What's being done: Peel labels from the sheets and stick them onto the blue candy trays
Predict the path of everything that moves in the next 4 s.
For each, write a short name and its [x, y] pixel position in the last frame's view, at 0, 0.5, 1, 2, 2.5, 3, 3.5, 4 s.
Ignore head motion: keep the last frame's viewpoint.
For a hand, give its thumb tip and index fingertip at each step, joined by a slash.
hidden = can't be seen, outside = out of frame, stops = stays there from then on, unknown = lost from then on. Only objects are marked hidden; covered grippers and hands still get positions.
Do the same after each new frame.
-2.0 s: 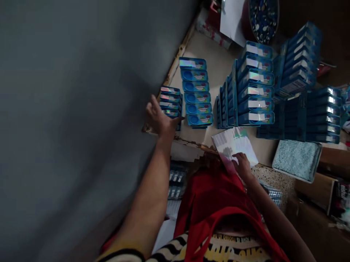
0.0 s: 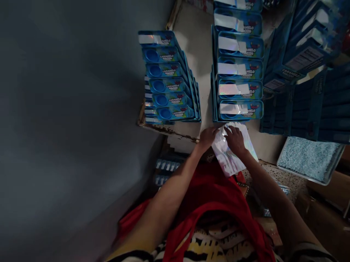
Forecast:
holographic label strip: hidden hidden hidden [233, 150] [221, 153] [214, 151] [207, 168] [205, 182]
holographic label strip: hidden hidden hidden hidden [234, 170] [233, 176] [221, 168] hidden
left hand: [218, 130]/[218, 131] [216, 130]/[218, 132] [217, 130]/[218, 130] [219, 130]/[217, 130] [212, 158]/[223, 152] [202, 154]/[223, 152] [207, 168]/[215, 167] [213, 156]/[209, 156]
right hand: [226, 136]/[224, 127] [221, 134]/[218, 127] [226, 140]/[227, 139] [228, 155]/[232, 149] [231, 169]/[222, 146] [232, 173]/[217, 142] [214, 182]/[216, 138] [211, 188]/[208, 143]

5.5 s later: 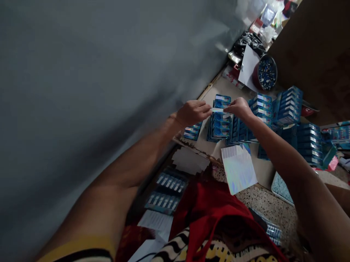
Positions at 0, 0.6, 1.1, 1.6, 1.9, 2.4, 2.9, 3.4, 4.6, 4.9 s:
holographic label strip: [217, 110] [217, 104] [216, 105] [219, 103] [218, 105] stops
holographic label strip: hidden hidden hidden hidden [224, 106] [217, 108] [217, 110] [216, 109] [218, 111] [215, 112]
right hand: [224, 110]/[228, 111] [224, 104]/[227, 103] [223, 105]/[226, 104] [222, 100]/[231, 105] [216, 94]/[229, 100] [220, 107]/[222, 100] [224, 109]/[227, 103] [222, 111]/[225, 104] [225, 110]/[228, 105] [224, 163]/[222, 159]

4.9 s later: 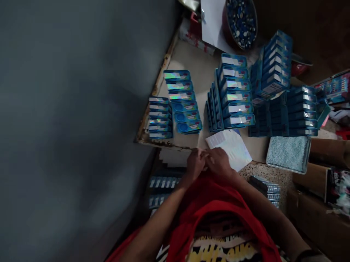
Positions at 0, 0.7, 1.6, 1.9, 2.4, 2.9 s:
holographic label sheet: [234, 149] [229, 159] [228, 158] [229, 156] [227, 157] [234, 149]
left hand: [208, 153]/[209, 150] [218, 142]/[217, 140] [218, 138]/[220, 138] [222, 138]/[224, 138] [224, 140]/[224, 142] [228, 138]/[229, 140]
right hand: [210, 155]/[207, 152] [228, 136]/[225, 137] [229, 151]/[227, 151] [233, 145]/[233, 137] [230, 147]/[228, 145] [243, 146]/[242, 147]

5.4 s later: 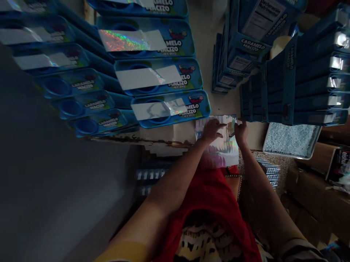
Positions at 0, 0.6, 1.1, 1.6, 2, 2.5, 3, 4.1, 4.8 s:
holographic label strip: [233, 127] [231, 125] [231, 125] [232, 131] [225, 143] [96, 179] [1, 63] [60, 86] [60, 86]
left hand: [223, 136]/[226, 125] [223, 137]/[226, 125] [223, 137]/[226, 125] [220, 126]/[220, 123] [220, 143]/[216, 141] [96, 172]/[105, 171] outside [185, 148]/[184, 148] [219, 124]/[219, 125]
right hand: [236, 123]/[237, 120] [234, 121]/[234, 115] [234, 121]/[234, 119] [235, 124]/[237, 123] [230, 134]/[231, 130] [132, 164]/[152, 162] [57, 54]/[39, 35] [171, 158]/[165, 154] [234, 141]/[235, 137]

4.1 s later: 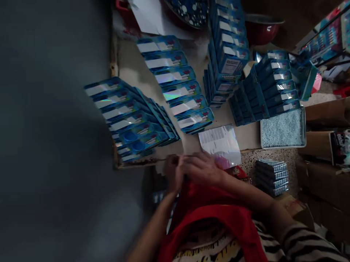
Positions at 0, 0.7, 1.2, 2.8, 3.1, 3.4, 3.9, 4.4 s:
holographic label sheet: [220, 146] [220, 149] [221, 145] [207, 162] [211, 161] [213, 156] [225, 152] [219, 147]
left hand: [195, 156]/[194, 157] [218, 133]/[218, 134] [221, 131]/[220, 134] [221, 137]/[222, 142] unknown
right hand: [188, 162]/[183, 160] [234, 144]/[234, 140] [229, 130]/[226, 128] [226, 138]/[226, 139] [227, 142]/[226, 144] [233, 142]/[232, 143] [242, 140]/[242, 141] [237, 139]/[236, 138]

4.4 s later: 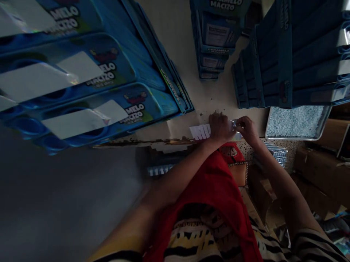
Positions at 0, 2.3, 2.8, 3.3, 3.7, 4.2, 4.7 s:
holographic label sheet: [213, 133] [219, 139] [220, 142] [217, 163] [212, 185] [236, 166] [242, 161]
right hand: [237, 127]/[236, 125] [230, 131]/[233, 131] [233, 135]/[233, 135] [230, 150]/[232, 146] [258, 159]/[247, 132] [251, 161]/[257, 161] [254, 174]/[244, 171]

